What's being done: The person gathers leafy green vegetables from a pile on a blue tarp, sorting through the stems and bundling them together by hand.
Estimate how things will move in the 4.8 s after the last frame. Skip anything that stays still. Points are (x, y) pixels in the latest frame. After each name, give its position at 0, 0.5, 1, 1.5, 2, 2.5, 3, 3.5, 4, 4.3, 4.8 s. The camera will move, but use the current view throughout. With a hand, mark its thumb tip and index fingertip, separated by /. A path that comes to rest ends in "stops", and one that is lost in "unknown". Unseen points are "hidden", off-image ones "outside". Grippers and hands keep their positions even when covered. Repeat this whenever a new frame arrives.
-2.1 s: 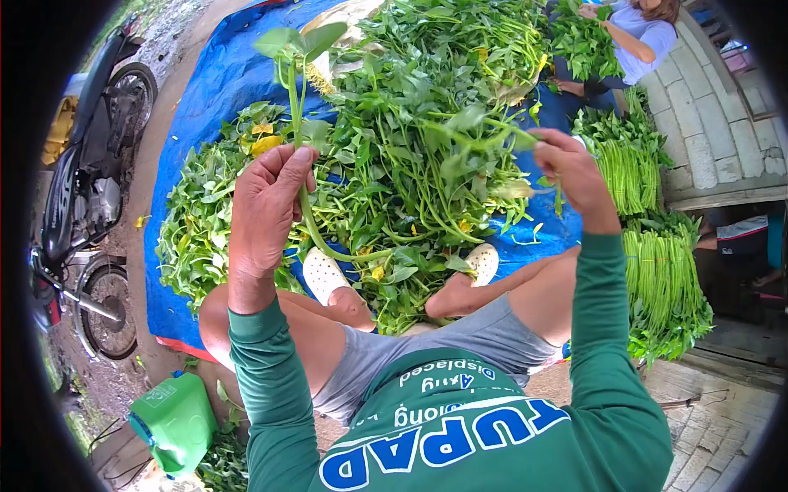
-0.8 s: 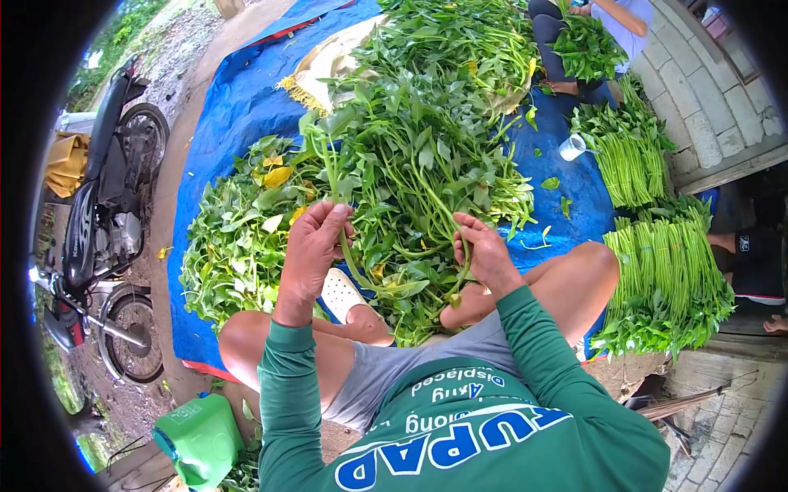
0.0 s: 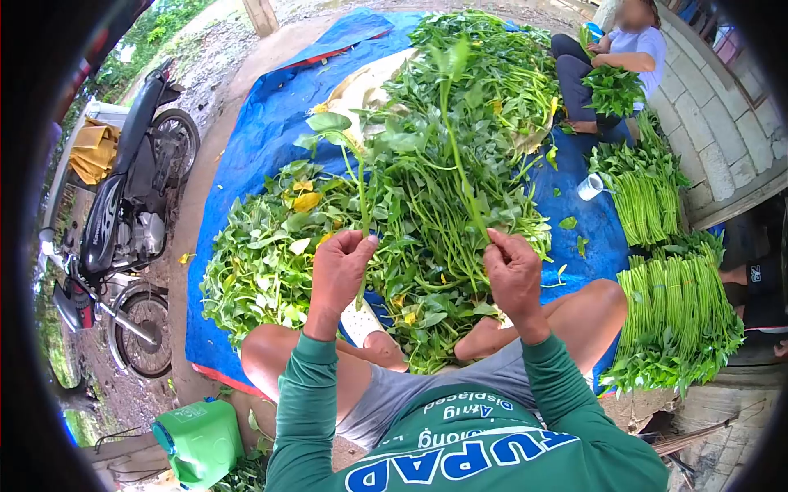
bunch of leafy green stems: (363, 209) (384, 214) (320, 214) (320, 220) (308, 213) (316, 201) (332, 208) (369, 213) (387, 207) (391, 207) (362, 215)
leafy green stem: hidden hidden hidden hidden hidden (448, 229) (462, 209) (424, 185) hidden hidden hidden
left hand: (375, 237)/(373, 242) (393, 232)/(405, 243) (332, 211)/(342, 219) (330, 214)/(341, 223) (316, 209)/(326, 212) (325, 202)/(336, 208) (347, 215)/(357, 226) (388, 235)/(396, 251) (393, 237)/(408, 242) (398, 240)/(407, 249) (365, 221)/(380, 223)
right hand: (492, 247)/(491, 232) (412, 271)/(403, 263) (419, 302)/(421, 297) (413, 287)/(410, 277) (454, 248)/(454, 247) (450, 234)/(458, 227) (466, 218)/(463, 210) (436, 243)/(440, 232) (418, 224)/(414, 212) (411, 227)/(414, 222) (418, 276)/(424, 273)

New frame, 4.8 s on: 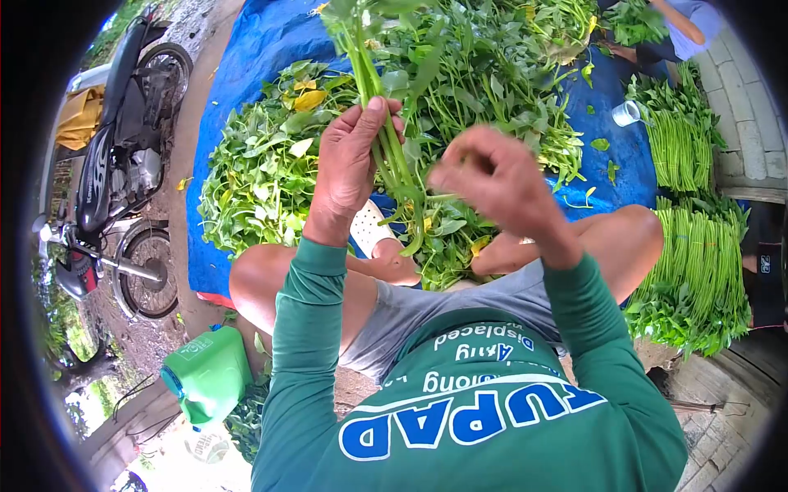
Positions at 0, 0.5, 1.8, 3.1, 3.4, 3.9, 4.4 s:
bunch of leafy green stems: (372, 96) (336, 129) (332, 80) (395, 113) (362, 106) (323, 118) (361, 92)
left hand: (375, 102)/(395, 107) (315, 106)/(332, 109) (346, 82)/(355, 107) (416, 113)/(419, 130) (381, 95)/(387, 116) (332, 98)/(338, 112) (387, 107)/(386, 121)
right hand: (445, 173)/(452, 170) (444, 236)/(439, 224) (515, 83)/(534, 59) (406, 97)/(412, 77) (435, 156)/(441, 157) (412, 243)/(414, 234) (452, 195)/(450, 181)

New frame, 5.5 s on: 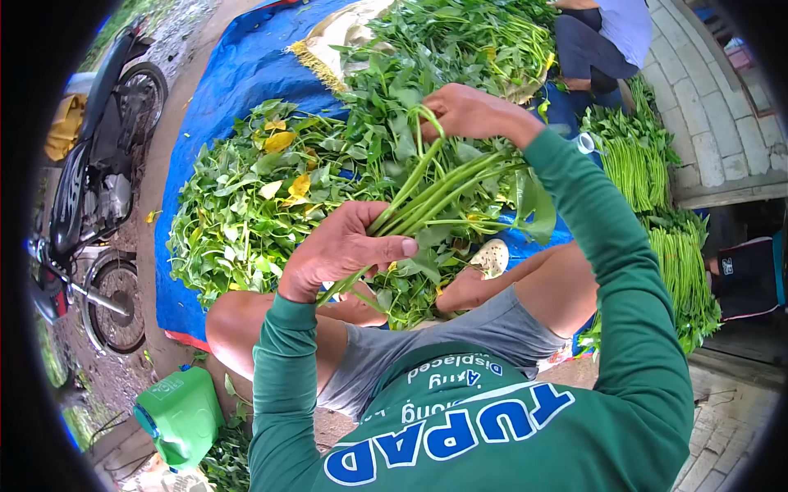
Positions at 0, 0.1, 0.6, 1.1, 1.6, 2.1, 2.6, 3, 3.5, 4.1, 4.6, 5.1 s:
bunch of leafy green stems: (431, 199) (409, 179) (295, 157) (299, 155) (322, 157) (342, 166) (306, 183) (300, 183) (272, 194) (278, 169) (291, 174) (299, 162)
leafy green stem: hidden hidden (439, 162) (463, 148) (422, 125) hidden hidden hidden hidden hidden hidden hidden
leafy green stem: hidden hidden hidden hidden hidden hidden hidden hidden hidden (466, 137) (518, 119) (502, 94)
left hand: (416, 246)/(410, 241) (399, 226)/(394, 227) (316, 155)/(310, 171) (319, 148)/(316, 167) (356, 165)/(352, 178) (365, 158)/(371, 179) (294, 143)/(315, 167) (282, 146)/(300, 169) (245, 149)/(260, 166) (279, 138)/(290, 159) (305, 150)/(313, 175) (326, 154)/(337, 175)
right hand: (433, 129)/(437, 118) (429, 109)/(435, 103) (443, 189)/(447, 181) (470, 159)/(468, 138) (444, 192)/(443, 161) (389, 214)/(379, 183) (404, 258)/(404, 236) (396, 262)/(393, 250) (437, 243)/(438, 240) (482, 168)/(485, 164) (556, 135)/(539, 142) (538, 178)/(532, 172)

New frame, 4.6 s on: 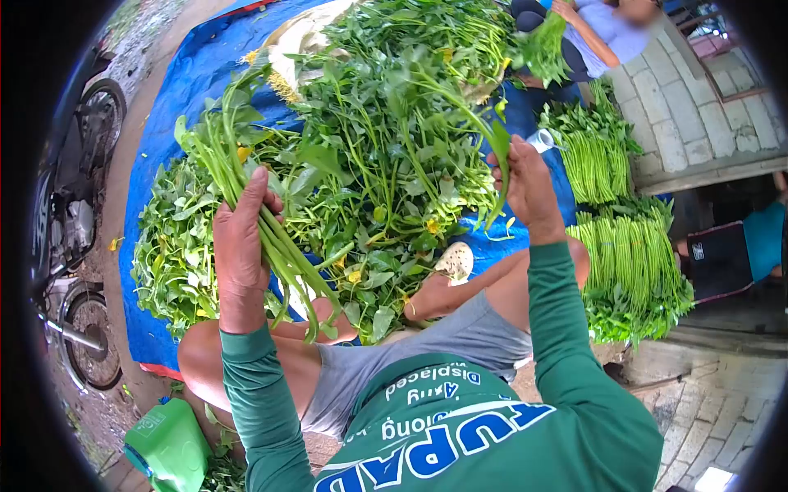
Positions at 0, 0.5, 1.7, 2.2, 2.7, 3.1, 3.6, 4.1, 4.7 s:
bunch of leafy green stems: (246, 199) (254, 186) (223, 214) (244, 192) (273, 187) (283, 185) (335, 172) (289, 193) (235, 211)
leafy green stem: (478, 123) (461, 99) hidden hidden hidden hidden hidden hidden hidden
leafy green stem: hidden hidden hidden (415, 150) (456, 136) (480, 125) hidden hidden hidden
left hand: (259, 172)/(268, 198) (280, 176)/(293, 196) (193, 180)/(206, 187) (252, 168)/(262, 177) (291, 168)/(297, 181) (308, 176)/(311, 187) (369, 186)/(370, 186) (301, 170)/(310, 180) (206, 174)/(216, 181)
right hand: (518, 138)/(500, 145) (502, 184)/(495, 177) (403, 291)/(393, 275) (425, 163)/(429, 160) (464, 152)/(461, 147) (488, 146)/(481, 135) (393, 217)/(388, 201) (380, 237)/(379, 210) (416, 294)/(413, 279)

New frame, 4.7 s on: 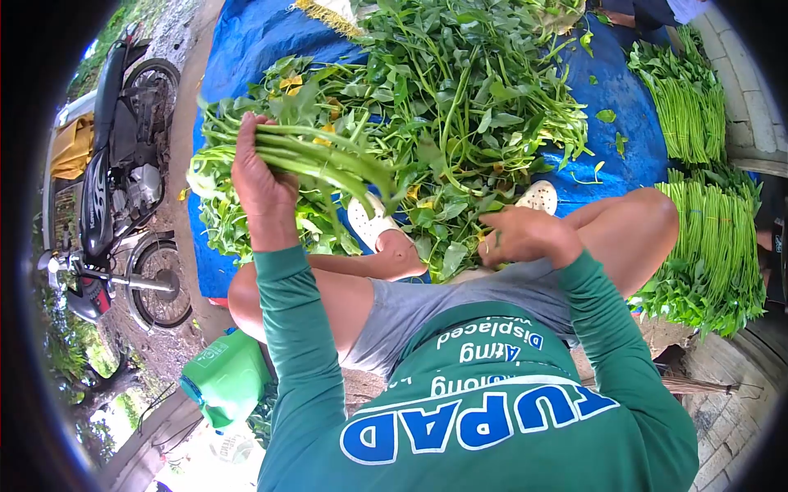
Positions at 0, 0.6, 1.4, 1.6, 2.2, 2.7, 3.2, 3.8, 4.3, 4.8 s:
bunch of leafy green stems: (281, 148) (289, 131) (297, 130) (294, 132) (318, 113) (306, 138) (312, 138) (230, 164) (232, 159) (414, 141)
leafy green stem: (459, 96) (456, 100) (465, 94) (464, 79) (336, 86) hidden hidden hidden hidden hidden
left hand: (245, 117)/(257, 121) (292, 106)/(307, 114) (317, 116)/(325, 119) (318, 121)/(324, 125) (353, 121)/(362, 114) (306, 111)/(320, 115) (297, 110)/(312, 110) (202, 131)/(217, 132) (212, 139)/(232, 141) (438, 223)/(439, 188)
right hand: (486, 234)/(486, 217) (444, 135)/(459, 129) (496, 163)/(485, 136) (496, 159)/(487, 129) (436, 198)/(421, 160) (465, 185)/(456, 171) (463, 184)/(449, 180) (497, 195)/(506, 195) (380, 135)/(371, 128) (408, 166)/(361, 152)

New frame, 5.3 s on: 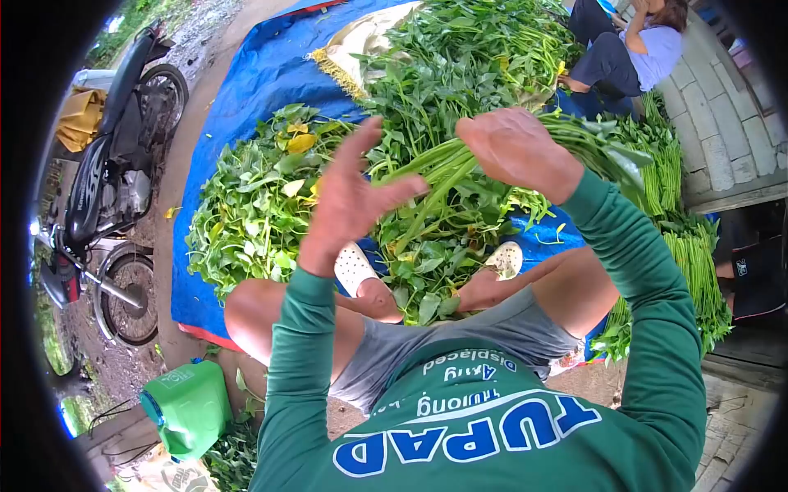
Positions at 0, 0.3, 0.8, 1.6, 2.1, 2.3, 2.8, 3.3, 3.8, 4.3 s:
bunch of leafy green stems: (505, 145) (452, 122) (385, 172) (406, 177) (401, 179) (401, 180) (396, 175) (410, 171) (403, 166) (403, 174)
leafy green stem: hidden hidden hidden (530, 157) (541, 122) (539, 142) (503, 122) hidden hidden hidden
left hand: (422, 185)/(372, 116) (425, 190)/(409, 178) (405, 196)/(403, 202) (423, 185)/(418, 201) (423, 185)/(416, 194) (425, 184)/(421, 198) (423, 180)/(418, 194) (436, 192)/(432, 193) (427, 189)/(421, 197) (425, 182)/(421, 190)
right hand: (475, 142)/(478, 140) (431, 137)/(419, 129) (417, 248)/(424, 219) (527, 177)/(526, 179) (541, 150)/(546, 151) (545, 156)/(533, 150) (511, 176)/(516, 157) (436, 226)/(435, 220) (468, 247)/(467, 236) (472, 249)/(470, 240)

